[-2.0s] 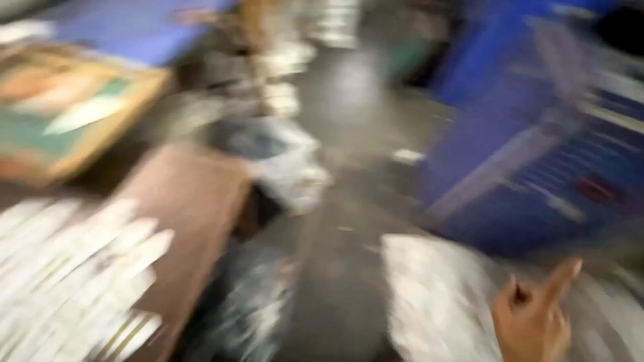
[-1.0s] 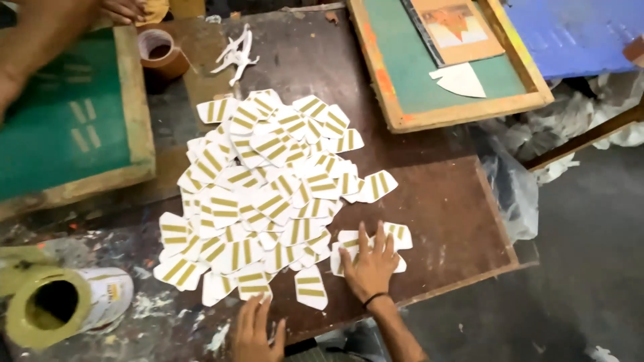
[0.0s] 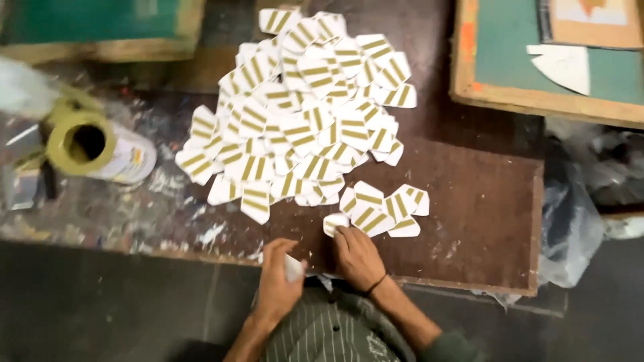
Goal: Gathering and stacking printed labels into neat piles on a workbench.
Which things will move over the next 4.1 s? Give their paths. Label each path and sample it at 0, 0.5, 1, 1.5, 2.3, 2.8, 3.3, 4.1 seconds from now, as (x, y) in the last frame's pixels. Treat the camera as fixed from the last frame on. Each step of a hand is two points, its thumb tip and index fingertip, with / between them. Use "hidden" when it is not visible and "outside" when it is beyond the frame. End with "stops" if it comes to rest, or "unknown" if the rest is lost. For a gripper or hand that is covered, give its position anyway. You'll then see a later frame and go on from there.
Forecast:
stack of gold-striped white labels: (293, 267) (304, 248) (308, 247) (307, 250) (318, 240) (342, 240) (338, 251) (321, 242)
left hand: (299, 254)/(288, 235) (309, 230)/(321, 232) (310, 225)/(325, 232) (312, 225)/(322, 234) (323, 225)/(331, 220) (356, 259)/(354, 234) (349, 230)/(353, 227) (329, 236)/(343, 229)
right hand: (334, 250)/(330, 236) (377, 226)/(378, 214) (359, 248)/(357, 230) (351, 263)/(351, 244) (375, 230)/(381, 209) (390, 239)/(386, 229) (389, 248)/(386, 236) (387, 236)/(394, 212)

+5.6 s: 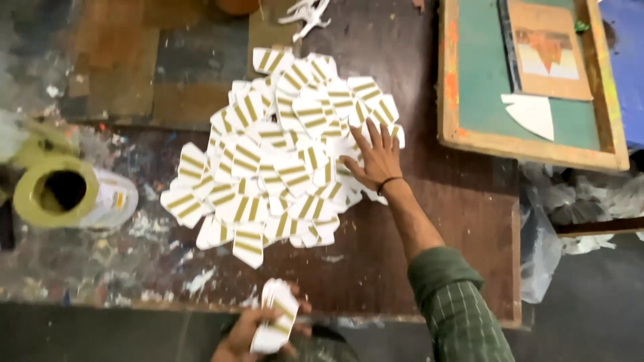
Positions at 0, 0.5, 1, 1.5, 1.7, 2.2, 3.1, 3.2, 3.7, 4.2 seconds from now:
stack of gold-striped white labels: (275, 316) (282, 276) (318, 287) (373, 300) (369, 289) (369, 285) (364, 286) (366, 287) (332, 289) (354, 295)
left hand: (274, 313)/(294, 289) (292, 267)/(307, 265) (330, 276)/(336, 265) (380, 282)/(390, 280) (377, 270)/(382, 263) (380, 273)/(380, 264) (368, 271)/(376, 260) (370, 278)/(378, 266) (338, 287)/(342, 259) (365, 289)/(366, 267)
right hand: (345, 155)/(352, 126) (380, 201)/(413, 185) (435, 262)/(453, 252) (446, 261)/(452, 245) (437, 273)/(445, 264) (422, 280)/(418, 266) (419, 285)/(424, 274) (408, 293)/(416, 269) (370, 275)/(375, 249) (450, 261)/(445, 251)

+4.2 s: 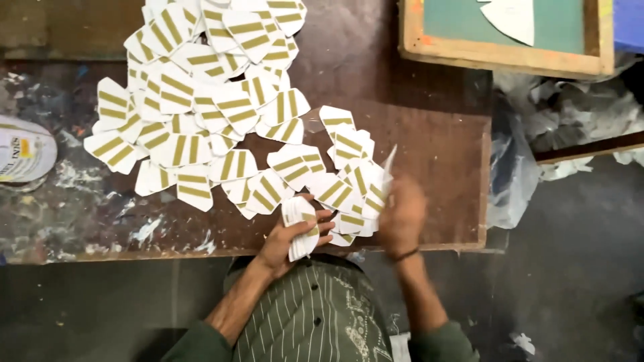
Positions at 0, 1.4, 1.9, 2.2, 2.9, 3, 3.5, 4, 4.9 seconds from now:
stack of gold-striped white labels: (300, 227) (266, 222) (269, 225) (255, 228) (276, 226) (277, 225) (303, 224) (296, 234) (315, 243)
left hand: (310, 221)/(314, 198) (268, 206)/(284, 200) (271, 217)/(288, 205) (264, 221)/(284, 215) (283, 214)/(286, 198) (285, 213)/(289, 199) (311, 215)/(328, 213) (314, 231)/(308, 206) (329, 245)/(331, 225)
right hand: (397, 184)/(393, 174) (293, 229)/(290, 215) (306, 224)/(301, 212) (292, 215)/(288, 205) (307, 244)/(306, 233) (342, 236)/(348, 218) (359, 211)/(354, 211) (364, 221)/(363, 205) (359, 226)/(360, 213)

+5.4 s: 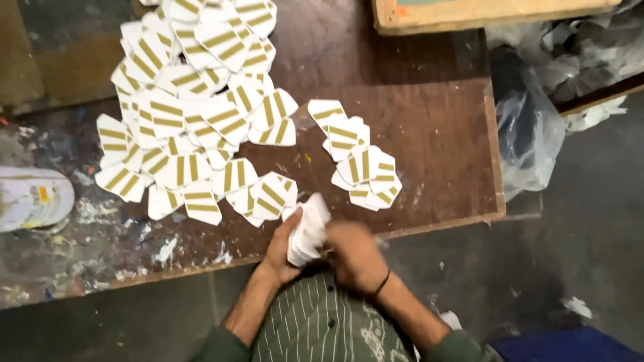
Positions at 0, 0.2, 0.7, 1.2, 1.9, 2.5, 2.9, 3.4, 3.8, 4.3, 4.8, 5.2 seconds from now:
stack of gold-striped white labels: (307, 231) (298, 229) (299, 225) (290, 223) (289, 224) (289, 223) (293, 213) (281, 216) (275, 219) (293, 213) (284, 222) (304, 227)
gold-striped white label: (326, 113) (326, 113) (326, 113) (326, 113) (326, 113) (326, 113) (326, 113) (331, 118) (330, 175) hidden hidden hidden
left hand: (299, 211)/(317, 219) (301, 218)/(315, 212) (293, 208)/(314, 205) (278, 208)/(302, 201) (290, 215)/(306, 204) (292, 213)/(305, 203) (298, 207)/(310, 191) (282, 207)/(294, 195) (277, 211)/(289, 195) (285, 202)/(317, 195) (283, 214)/(300, 204) (305, 229)/(323, 205)
right hand: (344, 236)/(338, 217) (349, 193)/(353, 183) (337, 202)/(344, 196) (333, 178)/(332, 163) (340, 188)/(328, 166) (346, 208)/(344, 184) (353, 200)/(348, 192) (324, 167)/(321, 155) (313, 197)/(314, 192) (341, 184)/(337, 179) (328, 219)/(326, 202) (357, 218)/(353, 204)

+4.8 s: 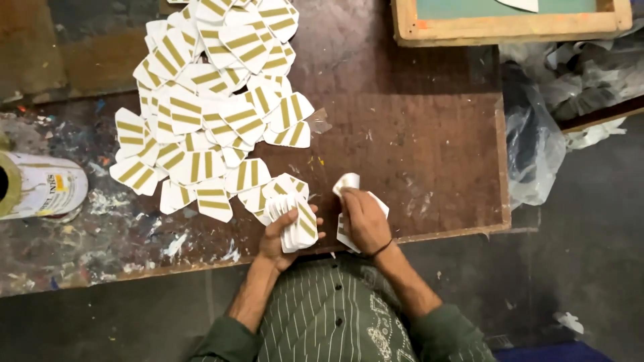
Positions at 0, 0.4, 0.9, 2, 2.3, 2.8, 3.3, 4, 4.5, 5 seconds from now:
stack of gold-striped white labels: (293, 221) (314, 227) (310, 227) (182, 257) (234, 232) (267, 235) (222, 243) (244, 220) (296, 221) (290, 218)
gold-striped white label: hidden hidden hidden hidden (278, 187) (278, 187) (278, 187) (250, 230) hidden hidden
left hand: (293, 213)/(309, 204) (316, 229)/(333, 207) (315, 224)/(335, 212) (181, 258)/(192, 233) (239, 230)/(249, 204) (270, 238)/(282, 209) (219, 236)/(240, 215) (234, 220)/(261, 208) (296, 217)/(317, 202) (294, 219)/(309, 202)
right hand: (336, 220)/(336, 204) (365, 221)/(362, 207) (370, 233)/(369, 216) (256, 235)/(246, 203) (343, 188)/(361, 163) (366, 214)/(368, 202) (344, 192)/(341, 175) (276, 242)/(267, 229) (335, 244)/(329, 224) (322, 244)/(320, 228)

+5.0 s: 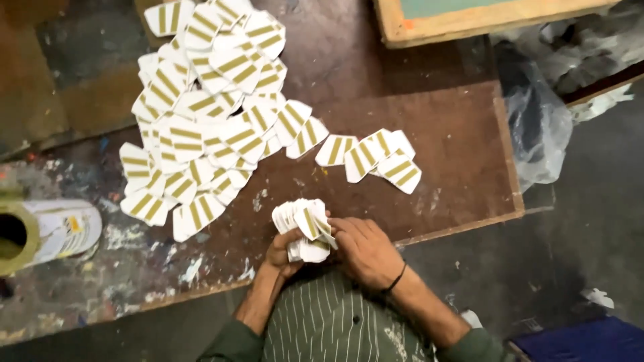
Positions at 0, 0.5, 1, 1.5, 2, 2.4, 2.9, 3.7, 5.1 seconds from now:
stack of gold-striped white labels: (304, 230) (313, 235) (285, 241) (293, 232) (298, 229) (283, 235) (432, 210) (433, 195) (486, 188)
gold-striped white label: (336, 151) (336, 151) (336, 151) (336, 151) (336, 151) (320, 183) hidden hidden hidden
left hand: (307, 230)/(321, 210) (313, 244)/(329, 224) (283, 245)/(304, 213) (298, 238)/(311, 213) (291, 237)/(304, 204) (275, 237)/(287, 203) (403, 239)/(395, 157) (407, 218)/(421, 160) (319, 236)/(310, 208)
right hand: (339, 253)/(334, 237) (363, 231)/(357, 217) (362, 197)/(346, 176) (364, 200)/(359, 188) (355, 211)/(357, 193) (334, 208)/(327, 190) (423, 235)/(449, 191) (417, 217)/(447, 176) (354, 236)/(346, 219)

